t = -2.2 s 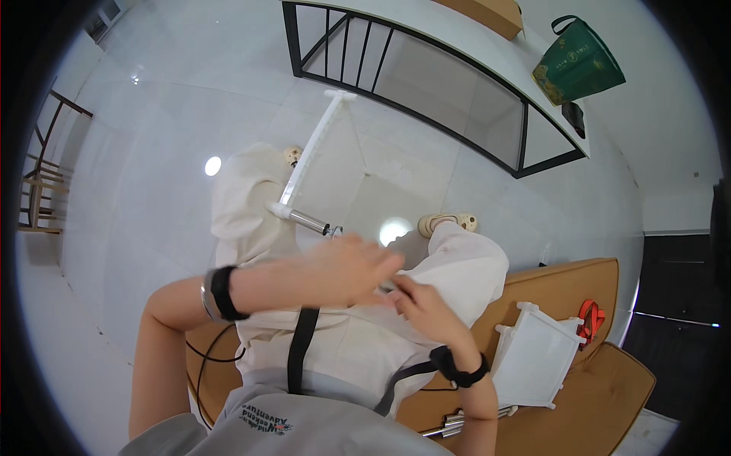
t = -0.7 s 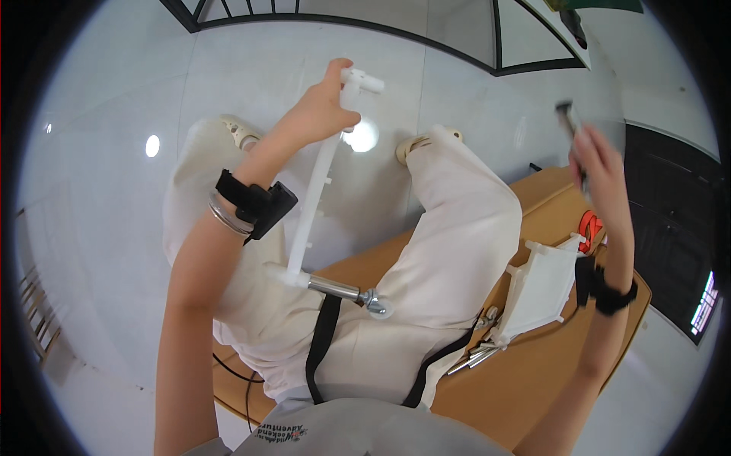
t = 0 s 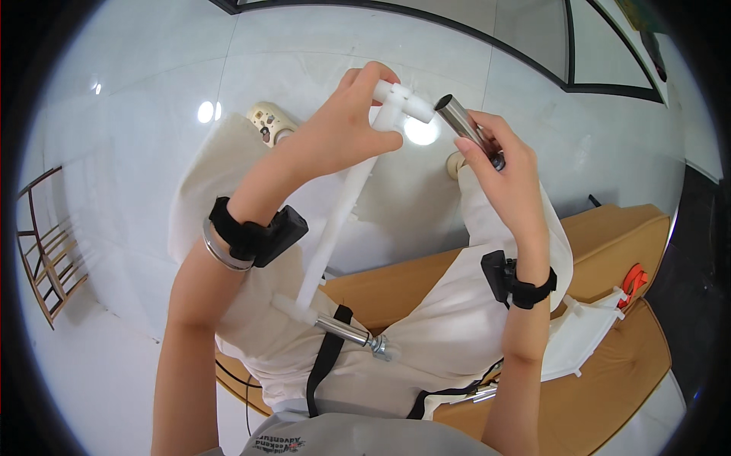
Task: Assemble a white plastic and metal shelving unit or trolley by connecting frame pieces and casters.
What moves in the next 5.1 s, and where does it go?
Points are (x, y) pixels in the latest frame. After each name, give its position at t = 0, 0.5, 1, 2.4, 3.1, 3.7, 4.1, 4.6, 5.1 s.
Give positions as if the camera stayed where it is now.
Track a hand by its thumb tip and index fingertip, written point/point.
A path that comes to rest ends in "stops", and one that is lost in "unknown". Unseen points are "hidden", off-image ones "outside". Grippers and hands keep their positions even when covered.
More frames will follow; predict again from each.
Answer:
white plastic shelf panel with caster leg: (346, 203) (345, 206) (347, 207) (361, 220) (360, 219) (360, 221) (360, 227) (366, 232) (362, 234)
short metal leg with caster: (468, 129) (461, 134) (451, 127) (450, 131) (451, 131) (441, 127) (448, 125) (459, 129) (462, 128)
left hand: (394, 135)/(395, 86) (401, 121)/(396, 89) (402, 85)/(399, 89) (421, 131)/(421, 111) (416, 134)/(430, 116) (413, 129)/(422, 108) (425, 132)/(429, 107) (433, 132)/(432, 111) (426, 140)/(424, 114)
right hand: (463, 138)/(471, 119) (455, 146)/(463, 124) (450, 143)/(455, 115) (439, 143)/(455, 123) (435, 141)/(453, 139) (449, 135)/(451, 133) (458, 124)/(460, 137) (454, 113)/(464, 135) (452, 113)/(461, 124)

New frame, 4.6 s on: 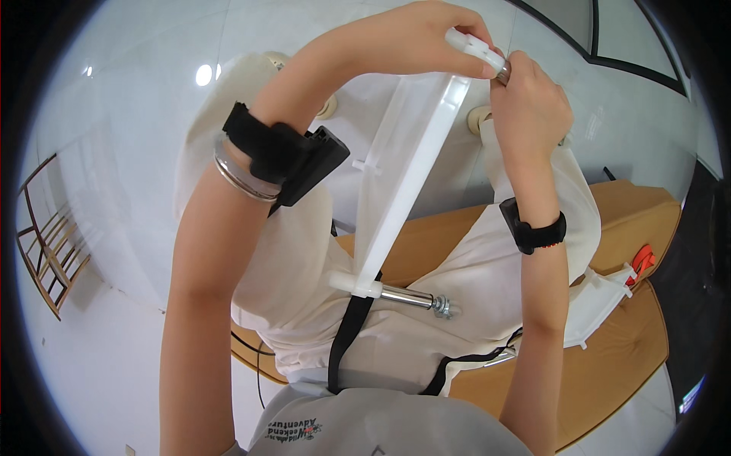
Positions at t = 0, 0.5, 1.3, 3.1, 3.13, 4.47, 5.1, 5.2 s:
white plastic shelf panel with caster leg: (402, 177) (401, 179) (407, 179) (403, 178) (402, 178) (396, 174) (386, 164) (384, 161)
short metal leg with caster: (505, 75) (510, 75) (513, 76) (516, 73) (516, 73) (511, 69) (513, 76) (518, 84)
left hand: (488, 71)/(481, 52) (481, 78)/(472, 54) (484, 82)/(479, 50) (485, 82)/(482, 48) (485, 81)/(481, 48) (478, 68)/(469, 39) (440, 68)/(412, 9) (420, 93)/(395, 23)
right hand: (500, 59)/(511, 82) (498, 58)/(508, 71) (500, 78)/(509, 84) (496, 75)/(509, 80) (495, 76)/(508, 81) (493, 69)/(506, 73) (491, 159)/(506, 126) (505, 218)/(518, 190)

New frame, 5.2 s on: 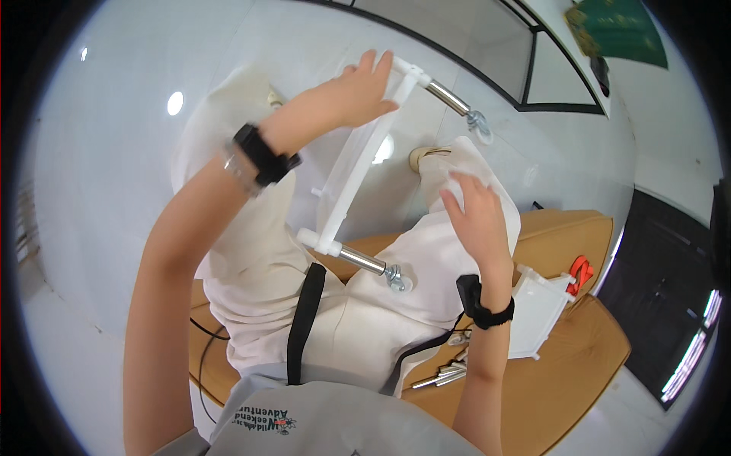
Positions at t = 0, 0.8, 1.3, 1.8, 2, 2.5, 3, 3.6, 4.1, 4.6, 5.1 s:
white plastic shelf panel with caster leg: (354, 162) (381, 173) stops
stack of white plastic shelf panels: (535, 313) (535, 313) (517, 323) (520, 320) (519, 316) (535, 313) stops
short metal tube: hidden hidden hidden hidden hidden hidden (460, 359) (481, 326) (433, 314) (401, 250) (375, 239)
left hand: (393, 105)/(384, 62) (297, 212)/(302, 192) (277, 204)/(279, 182) (283, 202)/(284, 182) (275, 202)/(276, 183) (303, 198)/(303, 182) (354, 224)/(353, 209) (459, 280)/(478, 268) (424, 318)/(442, 308) (389, 261)/(383, 249) (359, 254)/(360, 236)
right hand: (447, 192)/(455, 172) (466, 355)/(466, 354) (457, 354)/(455, 345) (472, 353)/(466, 341) (469, 348)/(467, 343) (482, 347)/(479, 342) (458, 357)/(458, 363) (477, 337)/(482, 332) (438, 322)/(451, 306) (453, 330)/(469, 330) (442, 327)/(461, 329)

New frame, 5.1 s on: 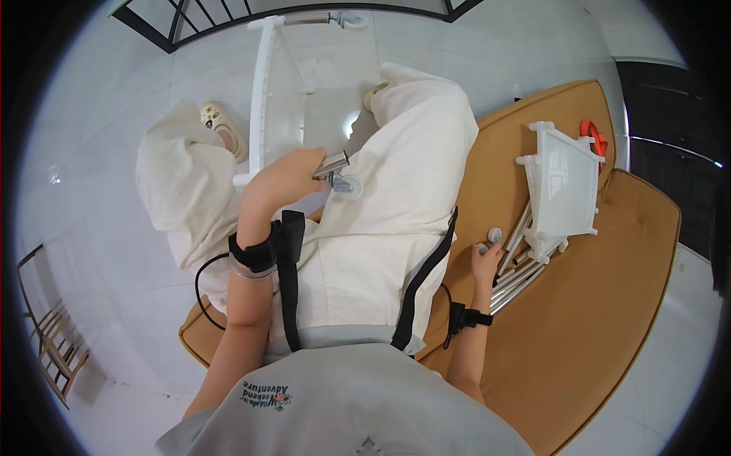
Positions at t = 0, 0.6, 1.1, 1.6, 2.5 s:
short metal tube: (331, 164) (334, 47) (380, 106) (341, 132) (360, 165)
white swivel caster wheel: (492, 237) (496, 236) (498, 236) (498, 240) (484, 218)
left hand: (323, 184)/(317, 168) (314, 85)/(315, 52) (382, 121)/(365, 105) (353, 148)/(337, 134) (356, 182)/(350, 163)
right hand: (474, 245)/(496, 240) (475, 243)/(504, 235) (490, 243)/(511, 242) (486, 236)/(502, 245) (490, 219)/(483, 207)

